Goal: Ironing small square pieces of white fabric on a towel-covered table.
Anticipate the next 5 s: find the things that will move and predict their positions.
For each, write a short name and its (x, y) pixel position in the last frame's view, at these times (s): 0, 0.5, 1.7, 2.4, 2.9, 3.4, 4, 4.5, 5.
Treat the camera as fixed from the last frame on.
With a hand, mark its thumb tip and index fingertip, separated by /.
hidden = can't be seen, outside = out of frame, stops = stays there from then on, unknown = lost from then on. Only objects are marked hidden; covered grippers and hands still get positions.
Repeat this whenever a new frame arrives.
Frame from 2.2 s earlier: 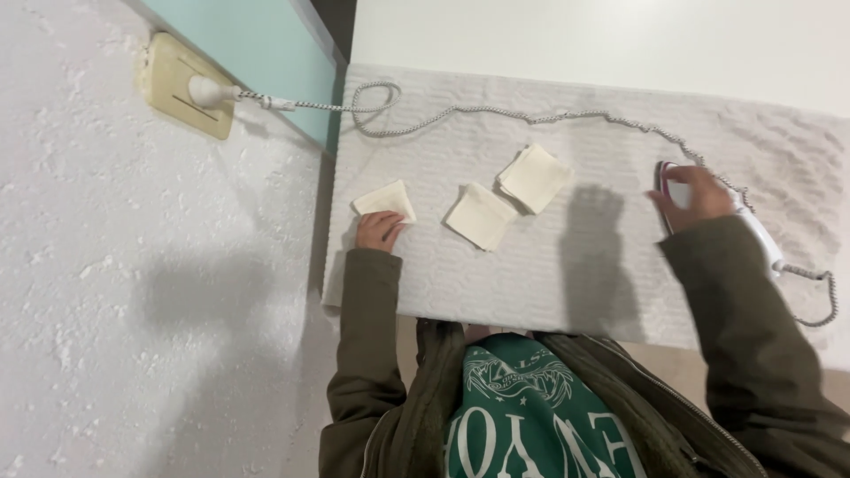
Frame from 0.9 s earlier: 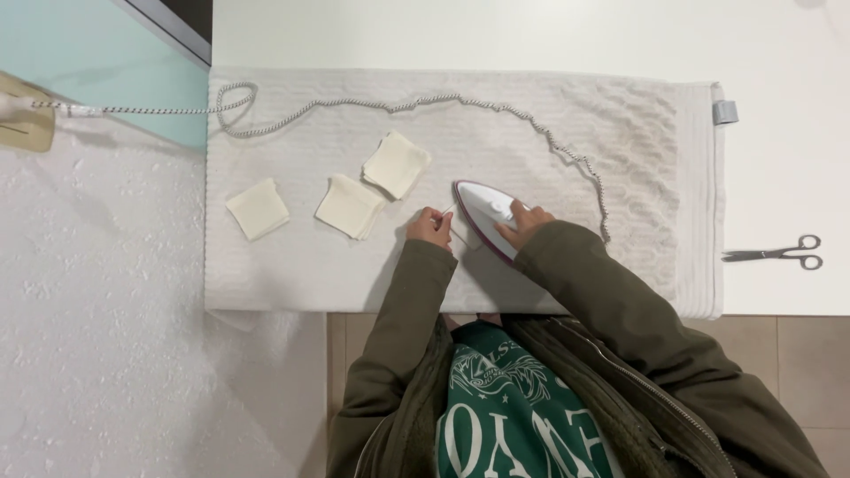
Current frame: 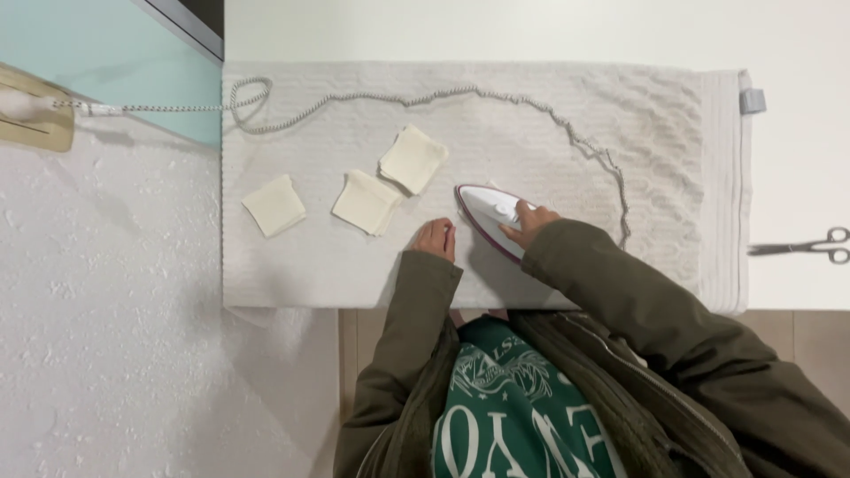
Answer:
white and purple iron: (499, 222) (495, 222) (498, 226) (498, 217) (507, 214) (511, 212) (514, 209) (532, 209) (553, 196)
left hand: (451, 230)/(447, 227) (455, 229)/(450, 227) (454, 234)/(452, 227) (463, 243)/(467, 229) (466, 242)/(469, 227) (466, 245)/(470, 228) (462, 243)/(466, 227) (475, 223)/(466, 209) (479, 221)/(471, 214)
right hand: (503, 227)/(523, 213) (496, 230)/(517, 214) (498, 232)/(519, 219) (500, 223)/(524, 210) (508, 219)/(530, 208) (514, 215)/(537, 203) (516, 211)/(540, 201) (536, 211)/(561, 200) (529, 198)/(548, 160)

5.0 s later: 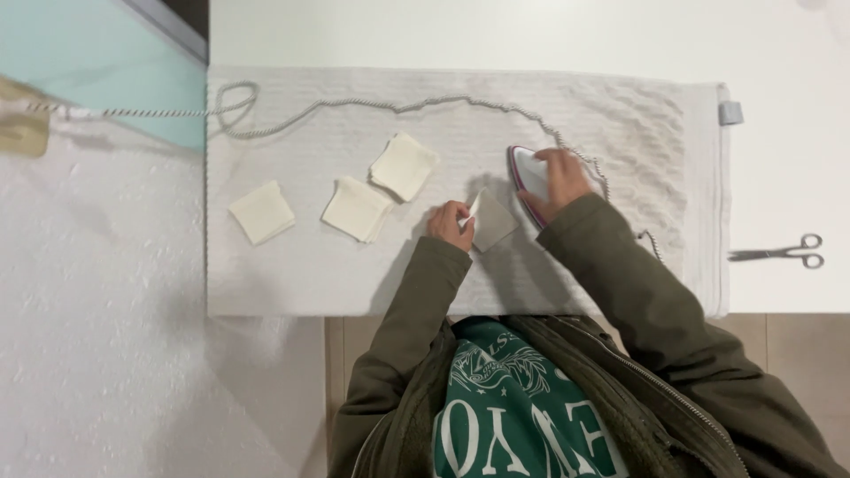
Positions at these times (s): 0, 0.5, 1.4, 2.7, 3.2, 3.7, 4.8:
white and purple iron: (545, 194) (582, 202) (575, 199) (500, 231) (483, 219) (482, 227) (485, 232)
white fabric square: (489, 219) (368, 217) (349, 214) stops
white fabric square: (262, 212) (262, 212) (264, 208) (458, 226) stops
left hand: (472, 219)/(464, 213) (360, 219)/(338, 198) (290, 231)/(296, 213) (453, 219)/(447, 219) (444, 218)/(435, 223) (430, 230)/(427, 226) (437, 237)/(435, 231)
right hand: (521, 196)/(540, 157) (397, 203)/(399, 197) (591, 183)/(600, 169) (497, 237)/(517, 228) (483, 226)/(506, 215) (484, 235)/(506, 226) (485, 237)/(507, 224)

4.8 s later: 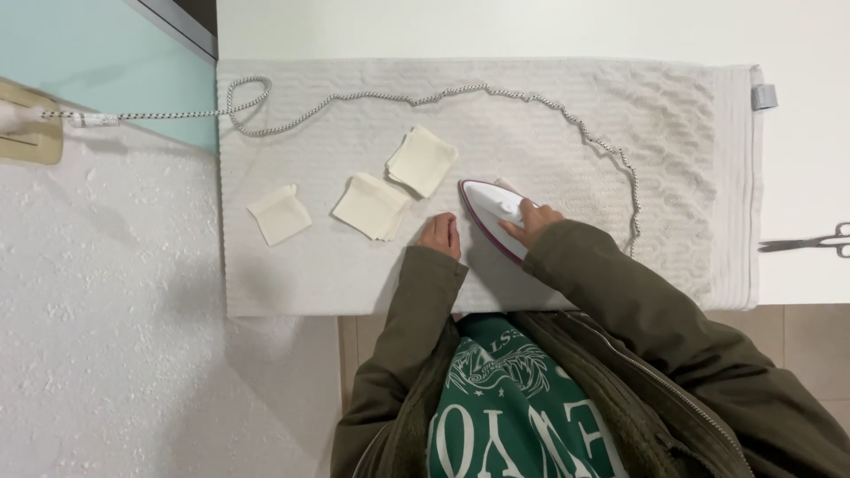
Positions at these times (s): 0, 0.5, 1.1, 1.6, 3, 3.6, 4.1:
white and purple iron: (501, 219) (504, 216) (499, 216) (501, 213) (516, 202) (500, 205) (542, 205)
white fabric square: (477, 215) (477, 215) (477, 215) (477, 215) (477, 215) (490, 209) (498, 205)
left hand: (452, 224)/(450, 218) (452, 221)/(450, 216) (451, 221)/(449, 215) (449, 221)/(447, 215) (473, 231)/(472, 214) (461, 221)/(461, 218) (485, 209)/(473, 193)
right hand: (501, 224)/(524, 210) (502, 220)/(527, 209) (499, 219)/(524, 207) (500, 218)/(527, 208) (514, 202)/(540, 194) (499, 212)/(525, 198) (539, 204)/(566, 202)

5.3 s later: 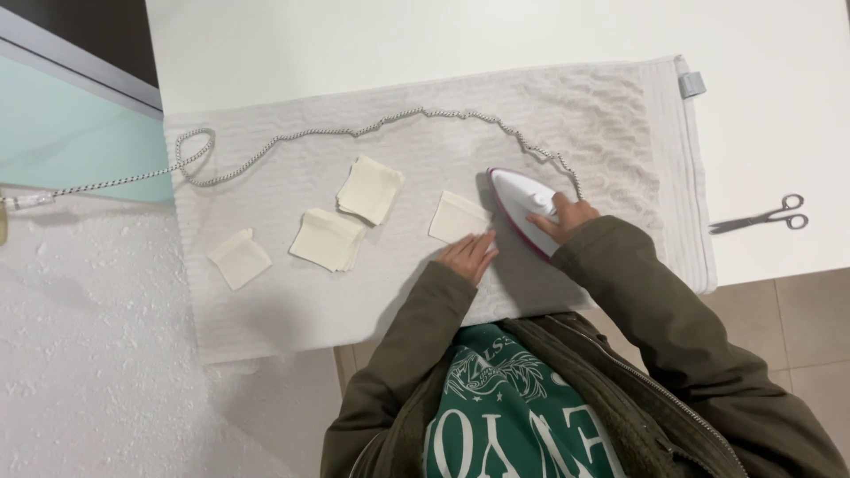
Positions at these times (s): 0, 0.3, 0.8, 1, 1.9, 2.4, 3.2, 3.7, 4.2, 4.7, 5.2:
white and purple iron: (533, 211) (482, 222) (473, 227) (460, 226) (467, 222) (528, 200) (536, 203) (555, 196) (551, 196) (521, 209) (469, 235)
white fabric square: (460, 219) (457, 240) (432, 234) (432, 234) (432, 234) (463, 223) (331, 243) (322, 253) stops
white fabric square: (240, 259) (240, 259) (240, 259) (240, 259) (240, 259) (240, 259) (240, 259) (245, 244) (282, 236) (445, 238) (444, 259)
left hand: (492, 253)/(489, 234) (453, 265)/(452, 248) (426, 255)/(424, 248) (413, 257)/(412, 244) (417, 248)/(414, 233) (450, 222)/(435, 213) (320, 233)/(319, 214) (273, 265)/(273, 247) (273, 237)/(268, 232) (427, 241)/(417, 223) (426, 246)/(427, 229)
right hand: (529, 217)/(557, 206) (478, 230)/(502, 211) (471, 235)/(493, 215) (461, 237)/(482, 218) (463, 227)/(489, 211) (523, 197)/(552, 194) (528, 195)/(556, 192) (547, 189)/(577, 184) (545, 186)/(572, 182) (514, 207)/(542, 204) (463, 244)/(490, 231)

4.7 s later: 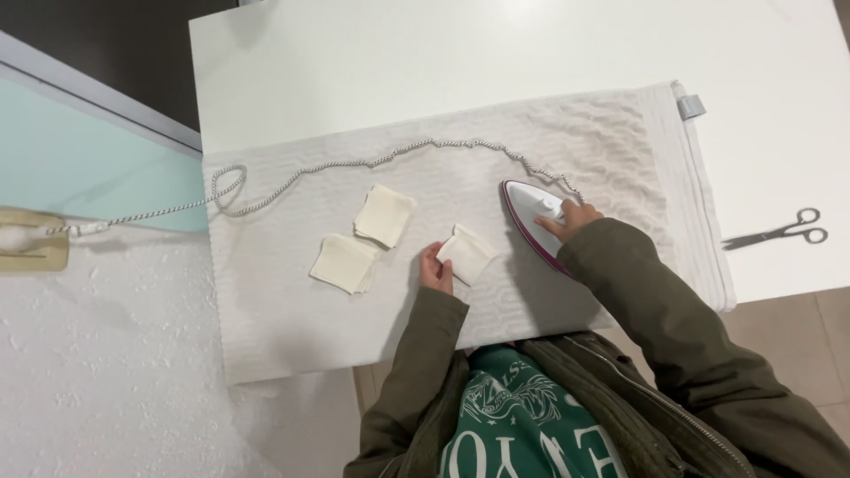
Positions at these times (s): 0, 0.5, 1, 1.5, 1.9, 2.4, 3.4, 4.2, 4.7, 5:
white and purple iron: (542, 223) (491, 250) (499, 250) (485, 251) (479, 255) (483, 262) (542, 245) (519, 250) (492, 255) (487, 253)
white fabric square: (467, 254) (467, 274) (469, 269) (465, 272) (453, 270) (462, 266) (479, 259) (476, 261) (467, 275) hidden
left hand: (450, 258)/(440, 240) (449, 262)/(450, 245) (448, 254)/(443, 254) (448, 257)/(440, 257) (434, 261)/(427, 255) (425, 268)/(421, 260) (465, 248)/(451, 246) (459, 275)/(463, 263) (464, 281)/(461, 269) (448, 279)/(454, 267)
right hand: (534, 221)/(563, 217) (486, 259)/(511, 246) (493, 256)/(516, 247) (479, 258)/(502, 246) (477, 266)/(502, 251) (478, 271)/(501, 253) (539, 251)/(565, 243) (519, 258)/(541, 251) (490, 263)/(512, 251) (484, 257)/(506, 246)

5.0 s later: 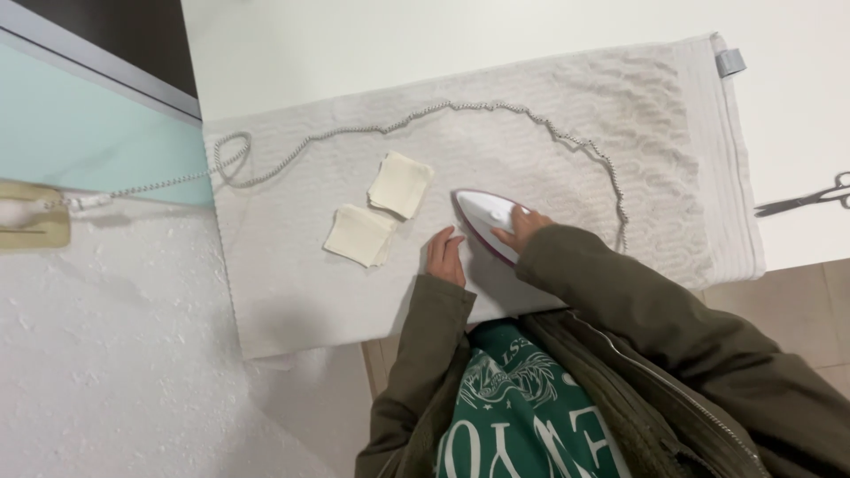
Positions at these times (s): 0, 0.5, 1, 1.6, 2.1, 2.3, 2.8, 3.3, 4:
white and purple iron: (495, 223) (491, 219) (503, 228) (509, 225) (506, 208) (512, 213) (504, 210) (492, 215) (500, 221)
left hand: (454, 250)/(460, 238) (455, 256)/(461, 245) (458, 258)/(465, 244) (458, 257)/(464, 243) (487, 264)/(488, 231) (487, 264)/(481, 228) (475, 251)/(458, 221) stops
right hand: (492, 228)/(516, 216) (493, 229)/(518, 218) (501, 230)/(527, 217) (508, 227)/(533, 216) (507, 215)/(532, 210) (512, 215)/(537, 206) (504, 210)/(529, 204) (495, 222)/(521, 214) (499, 224)/(526, 215)

